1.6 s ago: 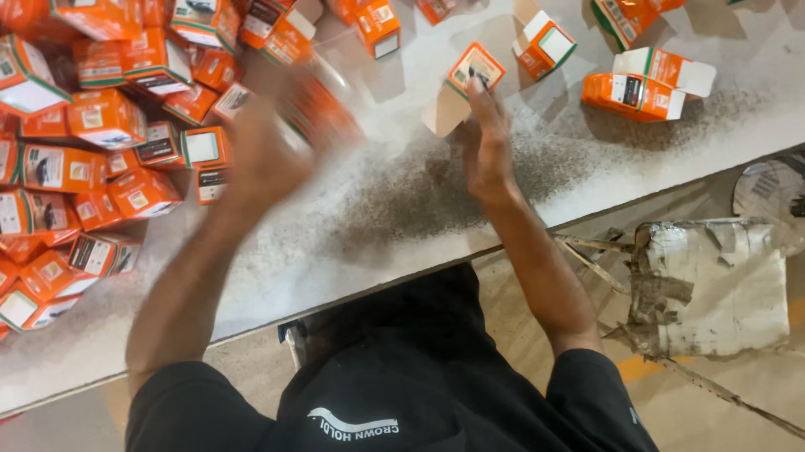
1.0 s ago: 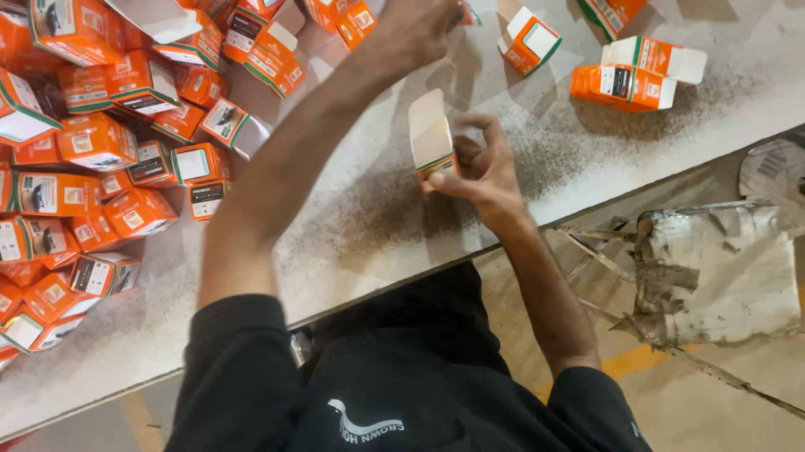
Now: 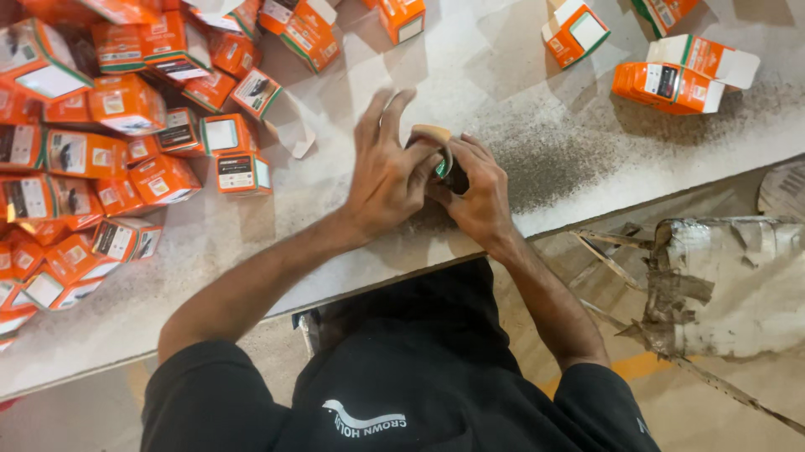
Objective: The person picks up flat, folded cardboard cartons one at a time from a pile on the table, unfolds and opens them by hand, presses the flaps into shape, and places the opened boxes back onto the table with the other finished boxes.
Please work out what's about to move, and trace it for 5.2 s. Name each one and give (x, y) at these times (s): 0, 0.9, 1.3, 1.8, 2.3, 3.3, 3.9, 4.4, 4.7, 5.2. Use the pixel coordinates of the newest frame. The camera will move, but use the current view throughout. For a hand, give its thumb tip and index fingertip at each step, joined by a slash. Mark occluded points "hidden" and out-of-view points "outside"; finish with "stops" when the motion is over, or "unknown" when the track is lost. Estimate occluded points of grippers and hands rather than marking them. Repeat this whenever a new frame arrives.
orange cardboard carton: (576, 34) (576, 34) (576, 34) (576, 34) (576, 34) (513, 150) (440, 166) (433, 178) (427, 175) (426, 175)
orange plastic packet: hidden hidden hidden hidden hidden (634, 17) (428, 180) (432, 184) hidden hidden
left hand: (434, 163)/(435, 145) (411, 156)/(422, 150) (423, 174)/(440, 149) (418, 185)/(425, 171) (414, 188)/(406, 184) (603, 47)/(625, 18) (411, 192)/(426, 172) (426, 178)/(421, 161) (416, 167)/(420, 159) (407, 171)/(424, 162)
right hand: (426, 184)/(437, 138) (429, 185)/(432, 148) (433, 188)/(438, 161) (435, 184)/(451, 167) (430, 183)/(447, 144) (500, 166)/(528, 124) (431, 195)/(441, 162) (419, 206)/(430, 166) (416, 205)/(443, 161) (418, 199)/(428, 168)

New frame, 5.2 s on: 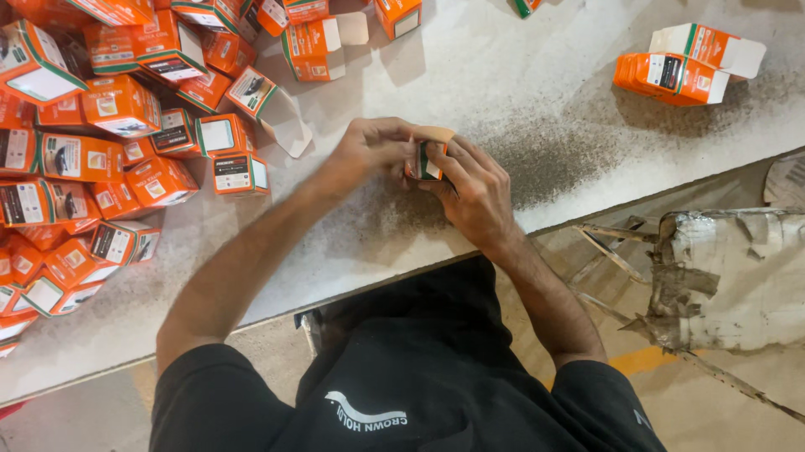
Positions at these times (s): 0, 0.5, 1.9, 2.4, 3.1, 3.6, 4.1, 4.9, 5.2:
orange cardboard carton: hidden hidden hidden (518, 124) (484, 141) (444, 154) (434, 157) (423, 164) (424, 170)
orange plastic packet: (526, 6) (526, 6) (526, 6) (526, 6) (425, 98) (433, 159) (428, 150) hidden hidden
left hand: (409, 152)/(427, 142) (416, 186)/(428, 154) unknown
right hand: (421, 182)/(432, 147) (432, 176)/(452, 154) (403, 178)/(431, 123) (483, 140)/(537, 91) (467, 163)/(492, 122) (433, 181)/(442, 137) (424, 179)/(461, 136) (419, 186)/(432, 157) (429, 181)/(459, 156)

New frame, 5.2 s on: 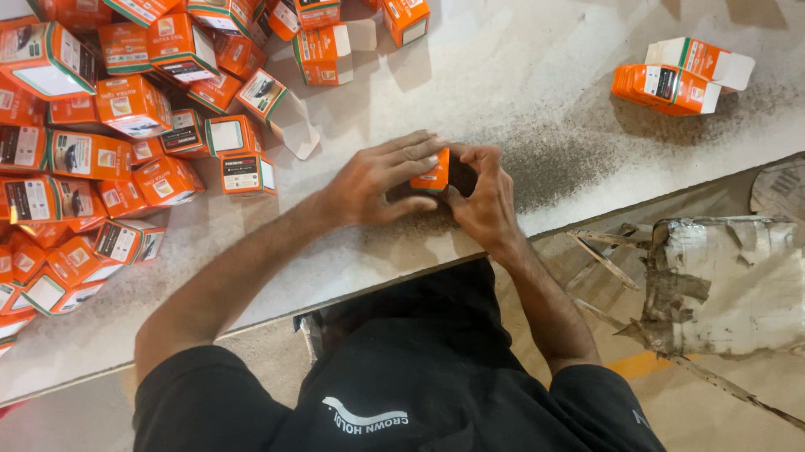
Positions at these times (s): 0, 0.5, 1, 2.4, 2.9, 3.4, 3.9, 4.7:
orange cardboard carton: (326, 54) (326, 54) (326, 54) (487, 129) (446, 169) (444, 170) (434, 158) (443, 172)
orange plastic packet: hidden hidden hidden outside (457, 182) (448, 170) (440, 168) hidden
left hand: (428, 195)/(434, 161) (423, 188)/(422, 175) (286, 83)/(283, 45) outside (440, 203)/(429, 202) (442, 193)/(445, 178) (439, 154)/(425, 150) (428, 165)/(444, 148)
right hand: (436, 181)/(466, 156) (434, 177)/(468, 153) (420, 189)/(465, 128) (497, 156)/(531, 105) (448, 192)/(457, 148) (438, 197)/(450, 152) (431, 192)/(461, 147) (428, 194)/(441, 166)

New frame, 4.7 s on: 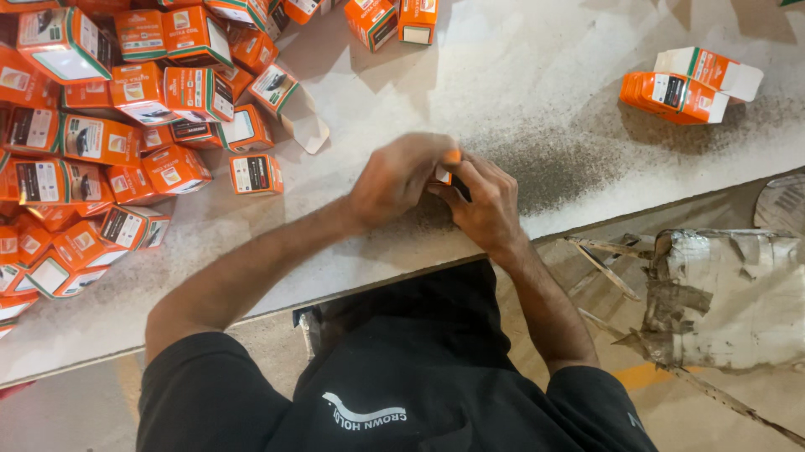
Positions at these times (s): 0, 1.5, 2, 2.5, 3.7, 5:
orange cardboard carton: hidden hidden (548, 117) (532, 132) (452, 153) (447, 166)
orange plastic packet: hidden hidden hidden (560, 2) (452, 156) hidden
right hand: (430, 188)/(444, 159) (443, 172)/(489, 117) (524, 133)/(581, 94) (510, 155)/(537, 115) (443, 186)/(474, 142) (442, 189)/(456, 161)

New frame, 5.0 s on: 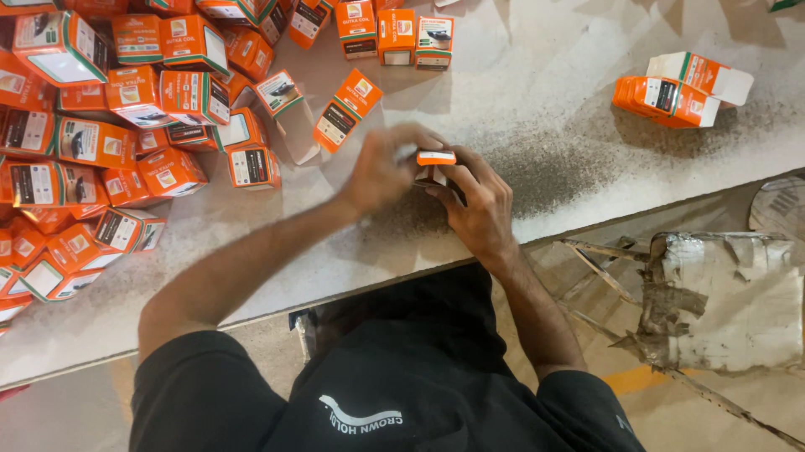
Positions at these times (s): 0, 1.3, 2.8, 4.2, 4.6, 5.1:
orange cardboard carton: hidden hidden hidden (479, 159) (457, 178) (448, 181)
orange plastic packet: hidden hidden hidden hidden (490, 65) (442, 188)
left hand: (430, 162)/(442, 146) (417, 150)/(418, 129) (407, 191)/(419, 179) (539, 36)/(553, 15) (475, 83)/(500, 18) (435, 205)/(439, 178)
right hand: (429, 189)/(442, 162) (426, 182)/(449, 149) (430, 184)/(454, 156) (458, 184)/(489, 133) (436, 202)/(468, 166) (432, 196)/(458, 169)

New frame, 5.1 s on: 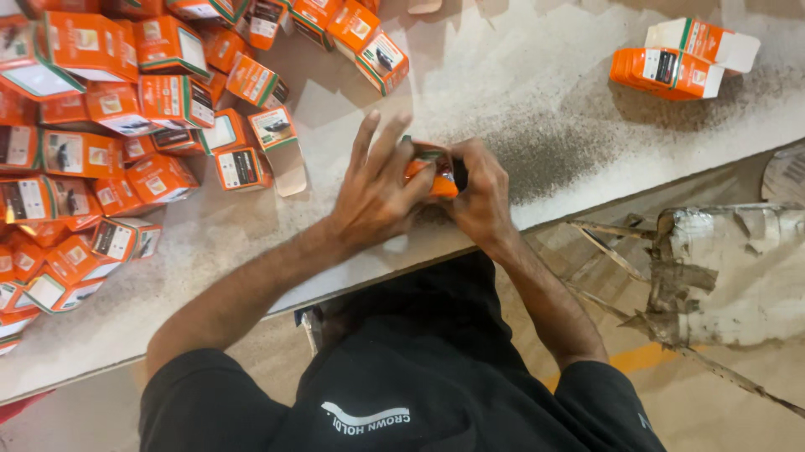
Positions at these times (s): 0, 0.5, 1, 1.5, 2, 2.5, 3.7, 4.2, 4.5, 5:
orange cardboard carton: (273, 128) (273, 128) (273, 128) (273, 128) (273, 128) (273, 128) (413, 142) (515, 114) (518, 115) (476, 159)
orange plastic packet: (431, 176) (430, 176) (427, 171) (416, 161) hidden hidden hidden hidden hidden hidden
left hand: (425, 194)/(427, 166) (435, 173)/(438, 156) (430, 186)/(430, 153) (416, 174)/(428, 146) (419, 168)/(432, 150) (415, 191)/(426, 177) (404, 120)/(389, 98) unknown
right hand: (422, 184)/(446, 155) (427, 194)/(452, 165) (420, 196)/(452, 158) (432, 189)/(434, 160) (428, 192)/(439, 174) (425, 188)/(460, 168) (409, 203)/(428, 135) (479, 145)/(514, 103) (484, 147)/(524, 94) (451, 174)/(455, 137)

